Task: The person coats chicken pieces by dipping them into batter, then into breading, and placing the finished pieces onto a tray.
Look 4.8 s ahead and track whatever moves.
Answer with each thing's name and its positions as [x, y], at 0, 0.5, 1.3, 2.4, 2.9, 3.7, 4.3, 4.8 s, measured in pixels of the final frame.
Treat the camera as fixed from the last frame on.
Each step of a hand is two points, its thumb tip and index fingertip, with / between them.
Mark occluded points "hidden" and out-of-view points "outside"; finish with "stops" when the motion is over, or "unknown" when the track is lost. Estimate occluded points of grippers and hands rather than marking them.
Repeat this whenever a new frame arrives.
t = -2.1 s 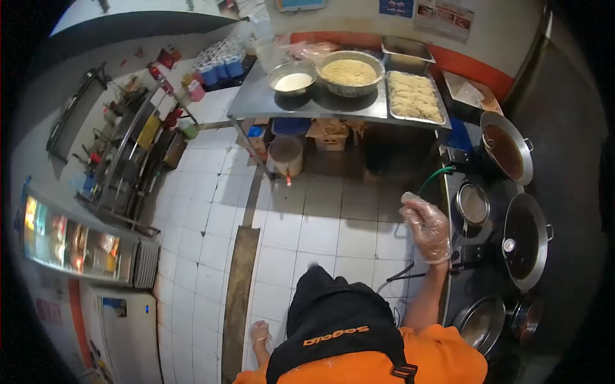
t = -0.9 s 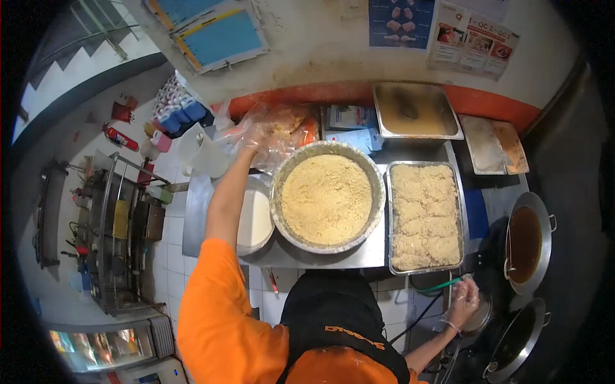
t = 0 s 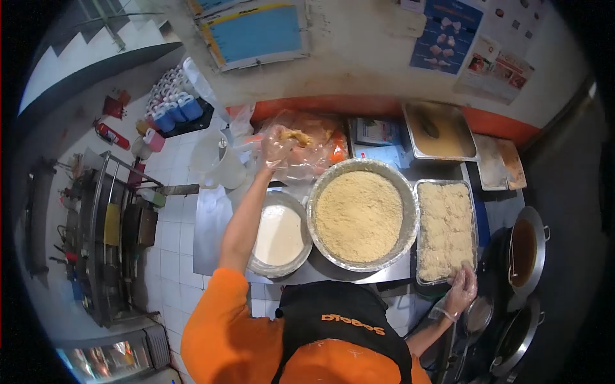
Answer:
chicken piece: [294, 137] [320, 207] [317, 216] [268, 244] [262, 232] [332, 208] [344, 215] [351, 219]
left hand: [294, 141]/[288, 135] [320, 215]/[322, 207] [302, 223]/[298, 216] [262, 239]/[260, 235] [262, 233]/[258, 229] [331, 209]/[326, 200] [334, 212]/[334, 200] [340, 226]/[350, 205]
right hand: [460, 272]/[463, 265] [328, 216]/[325, 212] [324, 212]/[326, 208] [340, 237]/[340, 194] [355, 220]/[353, 209] [365, 236]/[364, 223] [359, 230]/[368, 220] [356, 219]/[356, 205]

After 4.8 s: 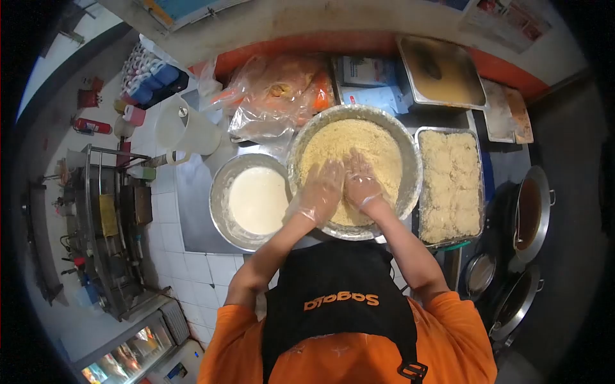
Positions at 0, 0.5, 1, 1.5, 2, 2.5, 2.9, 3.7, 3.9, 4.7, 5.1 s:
chicken piece: [343, 177] [356, 162] [355, 178] [345, 180] [353, 172] [361, 165] [421, 160] hidden hidden hidden hidden
chicken piece: hidden hidden hidden hidden hidden hidden hidden hidden hidden [276, 89] [331, 163]
left hand: [330, 189]/[339, 163] [307, 188]/[305, 166] [319, 190]/[327, 165] [322, 191]/[325, 165] [331, 197]/[340, 168] [291, 217]/[296, 186] [279, 215]/[279, 187] [275, 106]/[279, 93] [281, 99]/[280, 90] [261, 81]/[260, 72] [319, 154]/[325, 145]
right hand: [348, 177]/[348, 160] [343, 167]/[350, 155] [366, 198]/[375, 191] [355, 195]/[365, 189] [369, 172]/[377, 156] [367, 154]/[369, 149] [445, 151]/[438, 145] [456, 190]/[465, 174] [467, 201]/[481, 188] [484, 209]/[490, 196] [329, 172]/[330, 143]

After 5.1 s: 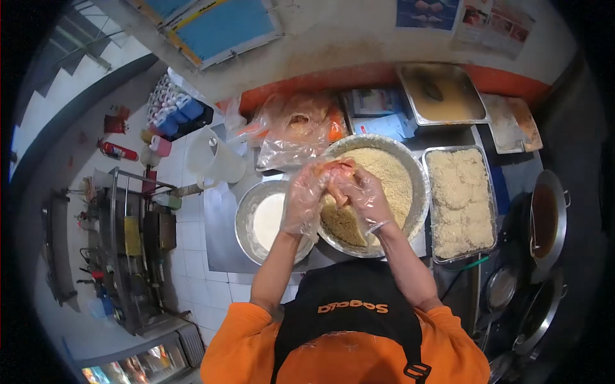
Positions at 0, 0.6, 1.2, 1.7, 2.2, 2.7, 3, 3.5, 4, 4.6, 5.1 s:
chicken piece: [337, 179] [316, 213] [288, 235] [279, 229] [246, 223] [239, 220] [261, 232] [358, 196] [356, 198] [354, 200] [363, 200]
left hand: [326, 171]/[332, 165] [308, 211]/[312, 202] [292, 238]/[291, 234] [280, 222]/[283, 221] [239, 221]/[240, 217] [227, 217]/[228, 214] [262, 221]/[260, 224] [344, 196]/[333, 197] [341, 191]/[334, 187] [336, 189]/[340, 173] [334, 201]/[333, 173]
right hand: [336, 186]/[337, 163] [319, 206]/[320, 187] [369, 193]/[369, 181] [343, 204]/[340, 174] [350, 202]/[345, 178] [345, 201]/[343, 162] [343, 217]/[340, 184] [384, 188]/[388, 172] [374, 214]/[382, 200] [362, 206]/[355, 188] [356, 197]/[368, 190]

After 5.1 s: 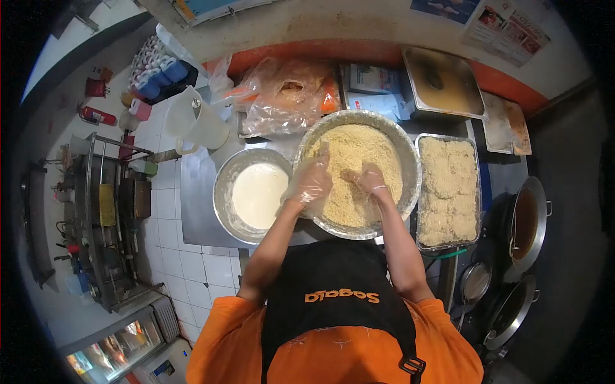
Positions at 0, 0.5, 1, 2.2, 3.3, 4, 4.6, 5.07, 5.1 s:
chicken piece: [352, 178] [353, 170] [345, 175] [363, 161] hidden hidden hidden hidden hidden
chicken piece: hidden hidden hidden hidden hidden [288, 88] [313, 173] [293, 191] [287, 189]
left hand: [323, 177]/[325, 146] [326, 173]/[326, 145] [326, 175]/[323, 146] [308, 183]/[322, 148] [289, 99]/[293, 88] [286, 85]/[289, 88] [314, 181]/[314, 171] [279, 198]/[280, 184] [275, 200]/[276, 186]
right hand: [346, 174]/[358, 168] [373, 189]/[385, 170] [356, 195]/[367, 188] [367, 156]/[369, 153] [455, 192]/[471, 188] [495, 229]/[497, 222] [321, 174]/[319, 167] [293, 188]/[290, 183] [291, 188]/[285, 184]

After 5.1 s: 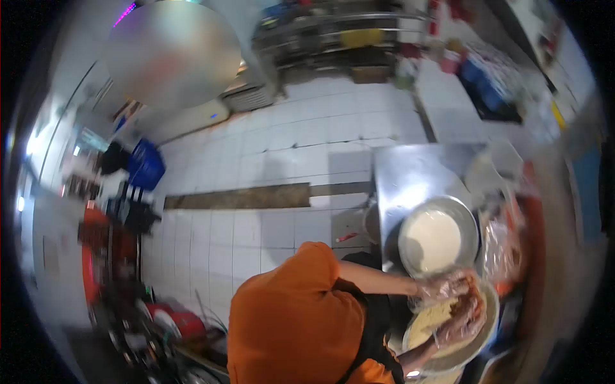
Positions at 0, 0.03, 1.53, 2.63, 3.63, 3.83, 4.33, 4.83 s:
chicken piece: [468, 297] [471, 292] [467, 284] [438, 230] [484, 311] [458, 314] stops
left hand: [469, 290]/[472, 284] [469, 288]/[471, 281] [465, 279]/[475, 278] [441, 235]/[441, 227] [489, 307]/[490, 302] [461, 300]/[460, 291] [461, 298]/[470, 293] [451, 312]/[463, 314]
right hand: [480, 305]/[477, 296] [482, 305]/[478, 293] [474, 306]/[478, 296] [461, 319]/[484, 319] [445, 327]/[455, 326] [436, 335]/[449, 347] [442, 320]/[446, 326] [461, 317]/[479, 313]

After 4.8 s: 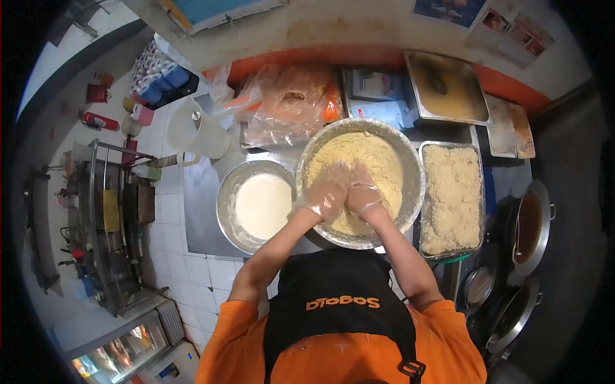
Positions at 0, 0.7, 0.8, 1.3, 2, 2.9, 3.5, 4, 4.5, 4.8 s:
chicken piece: [349, 176] [363, 162] [346, 173] [354, 183] [357, 177] [420, 156] [464, 160] hidden hidden hidden
left hand: [340, 190]/[347, 172] [315, 185]/[320, 160] [316, 182]/[318, 157] [322, 190]/[329, 163] [334, 196]/[347, 174] [299, 196]/[304, 167] [284, 183]/[285, 155] [292, 107]/[291, 103] [298, 92]/[296, 90] [300, 99]/[300, 97]
right hand: [348, 178]/[345, 156] [357, 172]/[362, 155] [349, 183]/[354, 165] [358, 199]/[365, 190] [364, 180]/[357, 164] [435, 149]/[430, 151] [457, 156]/[464, 160] [462, 166]/[468, 165] [487, 234]/[491, 228] [489, 230]/[491, 224]

